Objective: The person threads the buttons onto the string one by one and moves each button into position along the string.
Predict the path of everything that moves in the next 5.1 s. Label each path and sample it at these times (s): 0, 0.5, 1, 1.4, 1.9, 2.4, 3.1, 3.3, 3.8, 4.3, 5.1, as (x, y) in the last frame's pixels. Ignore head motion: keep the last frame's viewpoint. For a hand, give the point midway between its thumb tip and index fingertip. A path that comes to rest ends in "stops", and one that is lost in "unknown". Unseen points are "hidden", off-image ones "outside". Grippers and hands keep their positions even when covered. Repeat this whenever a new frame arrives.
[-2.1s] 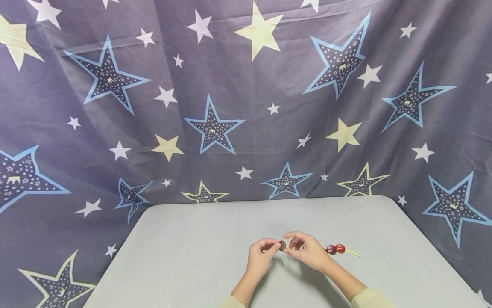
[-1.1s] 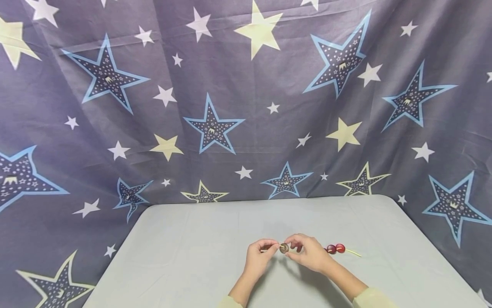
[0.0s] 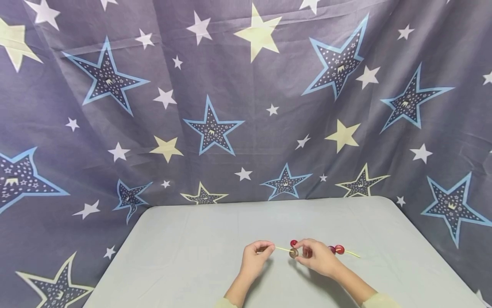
dark brown button: (294, 253) (298, 254) (304, 255) (305, 256) (308, 258) stops
left hand: (269, 245) (268, 245) (268, 246) (268, 246) (268, 246) (269, 247) (270, 247) (270, 247) (275, 246) (278, 244) (279, 240)
right hand: (289, 253) (294, 254) (299, 255) (302, 256) (304, 257) (304, 259) (303, 255) (300, 251) (288, 247) (280, 248) (285, 246)

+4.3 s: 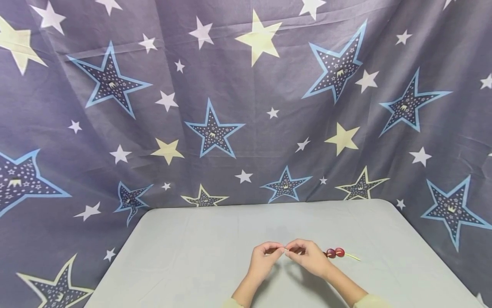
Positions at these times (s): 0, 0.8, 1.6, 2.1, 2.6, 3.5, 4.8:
bright red button: (294, 246) (294, 246) (294, 246) (295, 247) (295, 246) (289, 243) (275, 239)
left hand: (278, 246) (279, 243) (285, 246) (291, 248) (291, 247) (284, 244) (272, 239)
right hand: (280, 250) (285, 248) (293, 245) stops

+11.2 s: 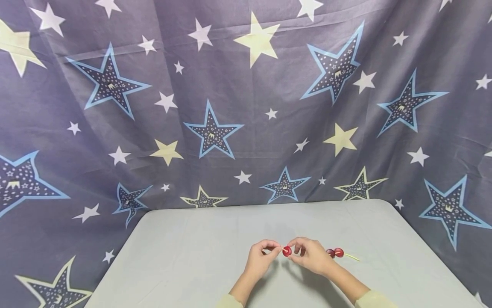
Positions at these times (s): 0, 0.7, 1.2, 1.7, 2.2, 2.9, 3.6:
bright red button: (287, 251) (293, 256) (298, 259) (302, 260) (302, 261) (302, 260) (298, 255)
left hand: (275, 246) (272, 247) (270, 248) (268, 249) (266, 250) (263, 253) (256, 255)
right hand: (283, 252) (290, 256) (294, 258) (297, 260) (306, 256) (346, 255) (346, 251)

